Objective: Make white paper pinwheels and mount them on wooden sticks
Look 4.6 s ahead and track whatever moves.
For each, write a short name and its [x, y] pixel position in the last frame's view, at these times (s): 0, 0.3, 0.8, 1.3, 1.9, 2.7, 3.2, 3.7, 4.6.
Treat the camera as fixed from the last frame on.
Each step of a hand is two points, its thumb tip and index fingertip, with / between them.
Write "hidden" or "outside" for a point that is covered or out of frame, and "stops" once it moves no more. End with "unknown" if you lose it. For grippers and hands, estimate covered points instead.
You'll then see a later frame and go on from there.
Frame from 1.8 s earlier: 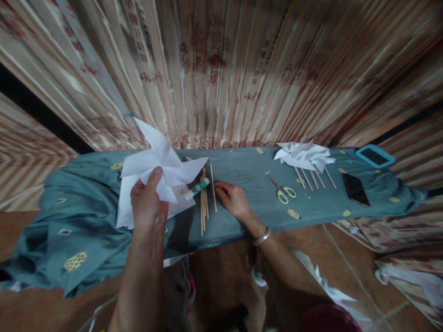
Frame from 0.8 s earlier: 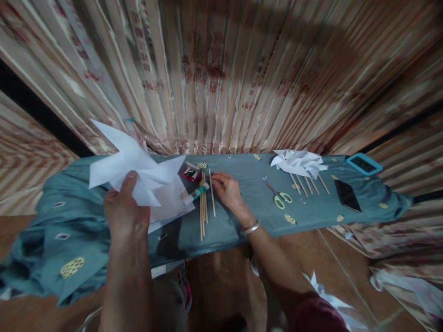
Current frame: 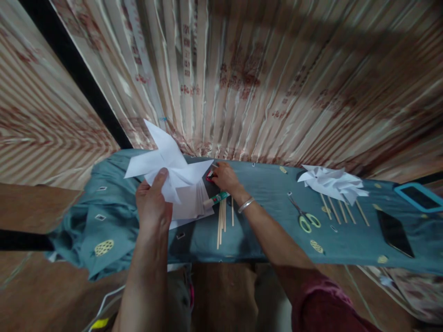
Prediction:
white paper pinwheel: [165, 169] [169, 169] [173, 169] [201, 170] [213, 174] [240, 185] [256, 186] [278, 194] [282, 200]
small metal thumbtack: hidden hidden hidden hidden hidden [269, 200] [267, 202] [283, 202] [285, 203]
left hand: [169, 168]/[162, 168] [172, 168]/[165, 167] [176, 167]/[169, 168] [203, 170]/[197, 169] [218, 174]/[209, 174] [241, 187]/[239, 188] [255, 190]/[254, 192] [276, 198]/[274, 200] [281, 203]/[279, 202]
right hand: [213, 176]/[212, 176] [213, 177]/[211, 179] [220, 174]/[216, 175] [254, 210]/[251, 212] [251, 207]/[245, 203] [275, 209]/[274, 202] [269, 206]/[269, 203] [284, 204]/[282, 203] [288, 204]/[285, 204]

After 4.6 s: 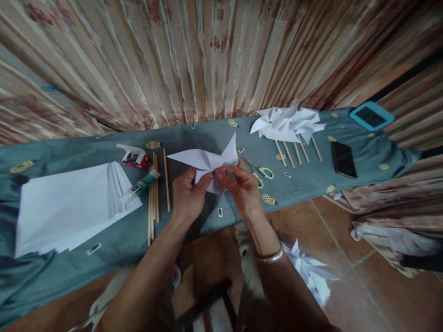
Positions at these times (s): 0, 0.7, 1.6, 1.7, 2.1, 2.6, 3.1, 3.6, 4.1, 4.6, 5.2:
left hand: [213, 174]/[213, 172] [213, 174]/[213, 174] [212, 176]/[214, 174] [212, 176]/[214, 173] [212, 178]/[211, 179] [211, 178]/[211, 180] [209, 176]/[210, 182] [209, 176]/[209, 177] [212, 178]/[210, 177] [211, 177]/[207, 184] [209, 177]/[203, 188]
right hand: [218, 173]/[216, 174] [218, 175]/[217, 174] [217, 177]/[216, 176] [217, 177]/[217, 175] [215, 178]/[234, 148] [214, 179]/[222, 162] [213, 177]/[222, 163] [214, 176]/[224, 160] [215, 177]/[222, 161] [214, 177]/[221, 167] [213, 177]/[221, 167]

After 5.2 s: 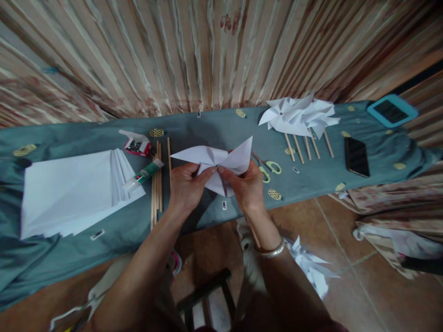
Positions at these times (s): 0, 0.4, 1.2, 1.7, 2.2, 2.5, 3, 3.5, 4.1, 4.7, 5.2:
white paper pinwheel: [217, 165] [216, 165] [213, 170] [219, 165] [227, 166] [238, 167] [229, 185] [245, 187] [240, 197] [237, 200] [236, 203]
wooden stick: [170, 169] [170, 169] [170, 169] [170, 169] [169, 160] [193, 173] [206, 170] [222, 177] [217, 179] stops
right hand: [219, 168]/[227, 158] [219, 167]/[227, 157] [215, 171]/[223, 162] [218, 168]/[228, 156] [227, 167]/[233, 158] [238, 169]/[243, 158] [238, 192]/[247, 162] [259, 194]/[279, 154] [258, 202]/[267, 165] [255, 205]/[250, 180] [254, 203]/[249, 178]

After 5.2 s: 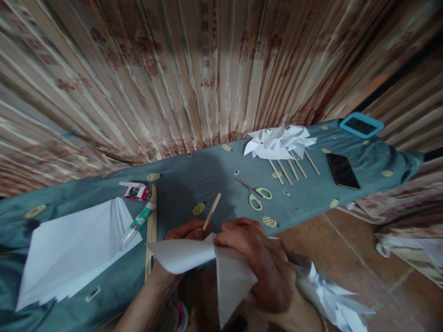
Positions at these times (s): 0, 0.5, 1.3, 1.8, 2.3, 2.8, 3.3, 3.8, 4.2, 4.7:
white paper pinwheel: [213, 255] [213, 255] [231, 245] [231, 248] [230, 249] [226, 211] [216, 209] [210, 209] [209, 210] [207, 214]
wooden stick: [207, 222] [209, 223] [226, 226] [226, 229] [218, 230] [209, 230] [196, 238] [186, 253] [179, 270] [179, 284]
left hand: [208, 230]/[208, 231] [210, 233]/[209, 224] [209, 250]/[201, 241] [208, 243]/[206, 246] unknown
right hand: [233, 250]/[220, 231] [231, 252]/[220, 231] [246, 245]/[243, 213] [244, 249]/[243, 221] [245, 252]/[239, 222] [227, 215]/[233, 201] [214, 215]/[220, 208] [209, 213]/[211, 210] [208, 214]/[210, 211] [207, 218]/[210, 215]

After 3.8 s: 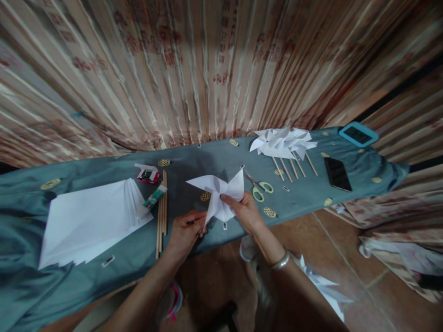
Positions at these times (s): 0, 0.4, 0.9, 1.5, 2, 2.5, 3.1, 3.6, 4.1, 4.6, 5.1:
white paper pinwheel: [220, 194] [219, 194] [217, 198] [212, 214] [199, 227] [201, 227] [200, 226] [201, 226] [201, 224] [199, 226] [202, 221]
wooden stick: [204, 224] [201, 234] [204, 241] [205, 270] [197, 286] [205, 277] [206, 277] [205, 276] [207, 275] [207, 277] [211, 271]
left hand: [211, 218]/[211, 222] [217, 219]/[211, 227] [212, 221]/[214, 223] [213, 253]/[218, 249] [204, 270]/[208, 260] [209, 257]/[210, 257] [208, 256]/[211, 257] [207, 259]/[212, 258] [208, 256]/[213, 256] [208, 257]/[212, 255] [211, 249]/[215, 249]
right hand: [220, 196]/[220, 195] [218, 198]/[219, 196] [218, 200]/[219, 200] [211, 218]/[213, 213] [201, 226]/[205, 219] [205, 225]/[204, 213] [204, 225]/[205, 216] [205, 225]/[204, 214] [205, 225]/[205, 214] [203, 225]/[206, 218] [201, 219]/[208, 214]

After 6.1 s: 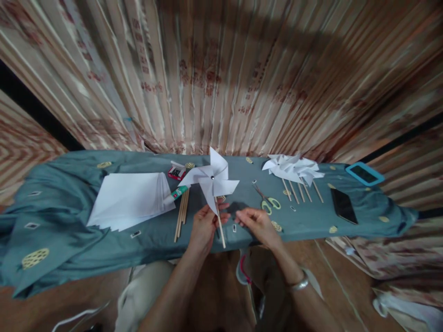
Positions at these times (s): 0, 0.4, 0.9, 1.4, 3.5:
white paper pinwheel: [213, 177] [218, 175] [224, 168] [234, 171] hidden
wooden stick: [219, 216] [222, 210] [224, 201] [230, 205] hidden
small metal thumbtack: [213, 177] [218, 175] [224, 168] [234, 171] hidden
left hand: [223, 202]/[223, 202] [227, 200]/[226, 199] [230, 209]/[227, 205] [234, 214]/[230, 210] unknown
right hand: [235, 213]/[236, 222] [220, 234]/[223, 240] [221, 223]/[223, 229] [260, 194]/[258, 180] [266, 199]/[256, 182]

